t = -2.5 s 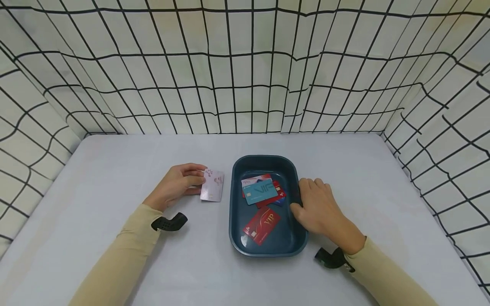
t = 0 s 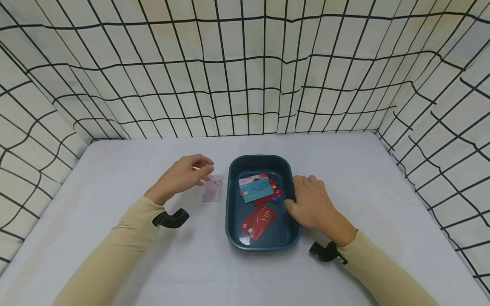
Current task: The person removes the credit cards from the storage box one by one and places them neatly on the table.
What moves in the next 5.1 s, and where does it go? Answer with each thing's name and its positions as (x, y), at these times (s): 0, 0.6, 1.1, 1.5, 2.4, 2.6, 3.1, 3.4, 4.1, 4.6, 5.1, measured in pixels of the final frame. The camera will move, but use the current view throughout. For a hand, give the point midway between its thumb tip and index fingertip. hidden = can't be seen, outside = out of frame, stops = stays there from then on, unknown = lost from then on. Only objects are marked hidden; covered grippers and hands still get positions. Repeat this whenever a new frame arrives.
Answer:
left hand: (204, 167) (217, 160) (234, 156) (249, 163) (256, 175) (262, 173) (264, 179) (261, 181) stops

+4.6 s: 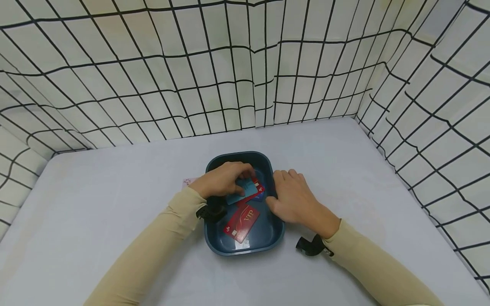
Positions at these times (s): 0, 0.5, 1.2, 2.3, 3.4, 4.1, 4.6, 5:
teal VIP card: (242, 191) (244, 190) (247, 190) (247, 190) (246, 195) (245, 199) stops

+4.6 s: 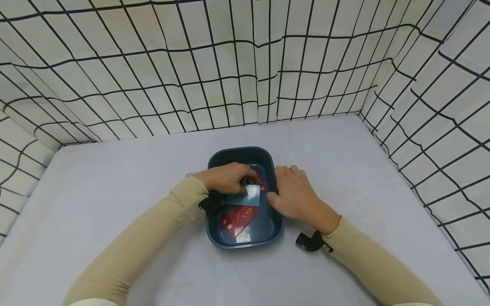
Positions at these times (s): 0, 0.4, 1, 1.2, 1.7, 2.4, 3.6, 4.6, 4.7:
teal VIP card: (244, 196) (243, 196) (242, 196) (242, 196) (241, 197) (242, 193) (239, 183) (228, 172) (225, 170)
left hand: (244, 187) (243, 186) (243, 186) (243, 186) (242, 188) (242, 185) (227, 175) (207, 163) (204, 163)

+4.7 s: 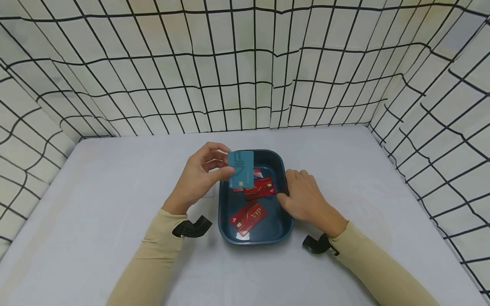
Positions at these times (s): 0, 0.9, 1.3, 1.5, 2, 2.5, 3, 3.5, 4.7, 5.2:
teal VIP card: (241, 169) (224, 168) (212, 165) (206, 164) (197, 164) (192, 170) (188, 173) (187, 179) (185, 182) (185, 183)
left hand: (222, 161) (205, 158) (195, 155) (189, 155) (181, 155) (177, 161) (174, 164) (173, 169) (172, 173) (172, 175)

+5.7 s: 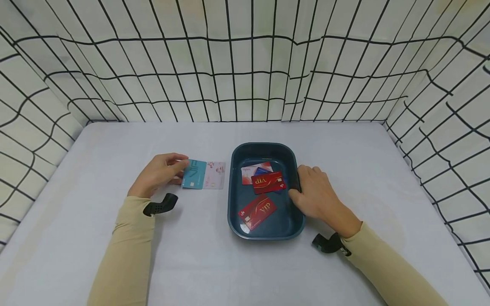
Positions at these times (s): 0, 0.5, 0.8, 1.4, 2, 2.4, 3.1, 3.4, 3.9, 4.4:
left hand: (181, 161) (180, 162) (180, 160) (193, 153) (206, 147) (217, 150) (238, 155) (246, 155) (257, 164) (267, 168)

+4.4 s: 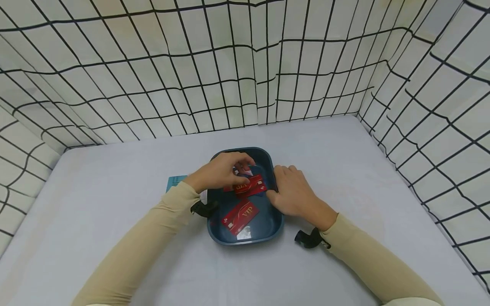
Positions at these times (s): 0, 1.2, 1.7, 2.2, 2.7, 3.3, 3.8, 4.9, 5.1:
left hand: (242, 173) (249, 178) (250, 180) (250, 183) (250, 185) (251, 185) (250, 184) stops

